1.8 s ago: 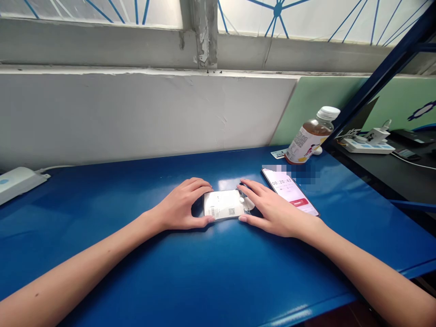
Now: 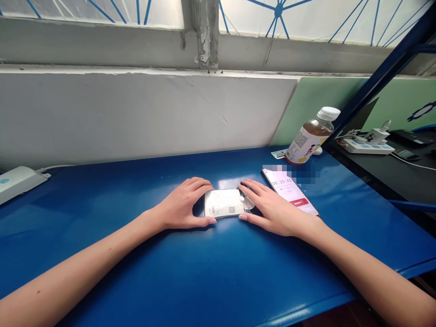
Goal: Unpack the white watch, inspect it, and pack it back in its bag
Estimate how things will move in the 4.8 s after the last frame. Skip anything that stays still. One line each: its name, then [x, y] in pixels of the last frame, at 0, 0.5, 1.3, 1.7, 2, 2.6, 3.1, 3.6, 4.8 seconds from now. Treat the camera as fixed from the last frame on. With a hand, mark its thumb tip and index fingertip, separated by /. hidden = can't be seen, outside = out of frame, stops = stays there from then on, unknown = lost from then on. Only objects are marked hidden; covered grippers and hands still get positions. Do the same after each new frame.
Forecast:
clear plastic bag with white label: [225, 203] [220, 198] stops
left hand: [215, 223]/[216, 192] [211, 214]/[212, 191] [212, 215]/[214, 192] [213, 214]/[214, 192] [212, 214]/[215, 192] [211, 213]/[215, 192] stops
right hand: [240, 219]/[236, 188] [232, 208]/[230, 184] [232, 198]/[225, 188] [237, 196]/[226, 190] [237, 197]/[227, 191] [244, 194]/[234, 189] [243, 196]/[232, 196] [236, 195]/[233, 193] [237, 196]/[233, 194]

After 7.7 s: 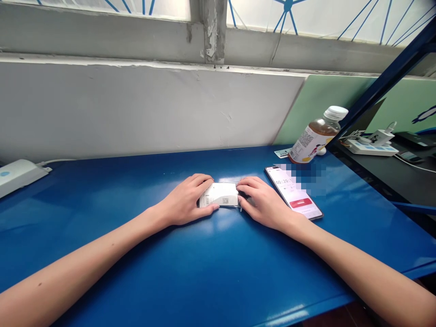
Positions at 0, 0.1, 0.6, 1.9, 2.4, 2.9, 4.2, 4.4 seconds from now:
right hand: [239, 197]/[233, 194] [238, 199]/[233, 194] [238, 201]/[233, 194] [240, 199]/[237, 192] [248, 196]/[245, 193] [244, 202]/[239, 192] [240, 201]/[240, 193] [240, 201]/[239, 190]

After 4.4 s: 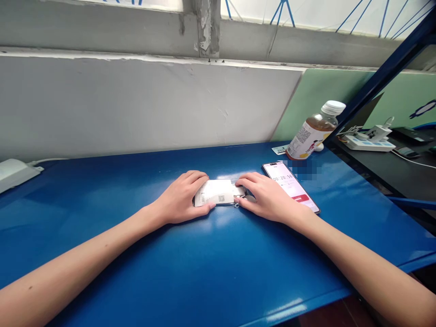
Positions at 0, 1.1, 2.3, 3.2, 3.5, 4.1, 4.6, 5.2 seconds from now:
white wristwatch: [239, 191] [239, 191] [241, 189] [246, 165] [246, 165] [239, 181] [233, 197] [246, 184]
clear plastic bag with white label: [217, 193] [218, 193] [218, 192] [217, 193] [217, 192] [204, 186] stops
left hand: [213, 205]/[212, 184] [214, 205]/[212, 184] [214, 205]/[212, 184] [212, 204]/[212, 184] [213, 206]/[213, 183] [212, 195]/[213, 170] [223, 212]/[230, 197] [229, 212]/[239, 224]
right hand: [236, 199]/[235, 188] [236, 200]/[233, 188] [241, 194]/[240, 189] [255, 169]/[247, 164] [253, 171]/[246, 165] [242, 186]/[237, 178] [237, 205]/[233, 191] [227, 195]/[226, 200]

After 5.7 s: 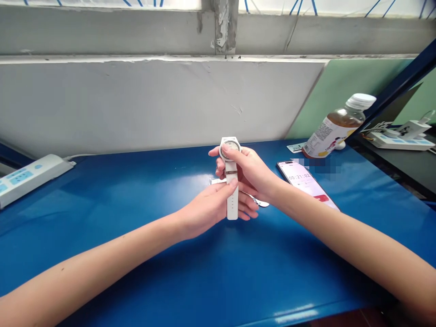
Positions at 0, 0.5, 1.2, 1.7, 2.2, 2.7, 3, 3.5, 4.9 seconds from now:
white wristwatch: [231, 162] [230, 162] [234, 155] [236, 160] [241, 154] [236, 161] [233, 163] [231, 163] [226, 164]
left hand: [245, 177]/[256, 198] [240, 177]/[253, 190] [245, 177]/[253, 188] [246, 180]/[257, 195] [247, 185]/[260, 193] [249, 194]/[258, 192] [248, 191]/[254, 190] [249, 190]/[252, 188] [239, 173]/[245, 173]
right hand: [220, 144]/[212, 154] [229, 136]/[210, 147] [233, 128]/[217, 142] [219, 144]/[208, 149] [228, 137]/[214, 136] [230, 130]/[210, 150] [226, 133]/[207, 153] [224, 133]/[208, 154] [219, 138]/[211, 145]

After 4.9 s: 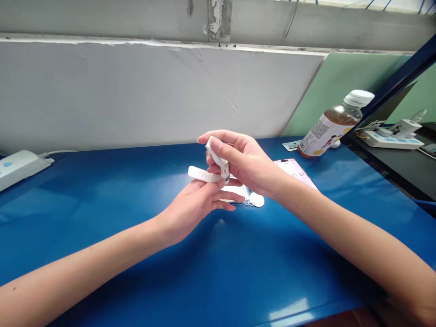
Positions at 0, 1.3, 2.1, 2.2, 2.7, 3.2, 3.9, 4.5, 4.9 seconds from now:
white wristwatch: [217, 164] [218, 157] [228, 165] [228, 165] [230, 164] [226, 176] [243, 185] stops
left hand: [232, 175]/[239, 174] [231, 171]/[231, 188] [237, 179]/[243, 194] [236, 180]/[244, 194] [234, 177]/[239, 191] [218, 184]/[221, 180] [226, 204]/[232, 183] [221, 204]/[229, 182] [223, 205]/[228, 183]
right hand: [209, 136]/[200, 144] [215, 139]/[205, 141] [215, 140]/[200, 143] [216, 140]/[200, 144] [215, 139]/[202, 145] [233, 179]/[221, 177] [258, 194]/[245, 186] [263, 188]/[250, 181] [259, 189]/[247, 182]

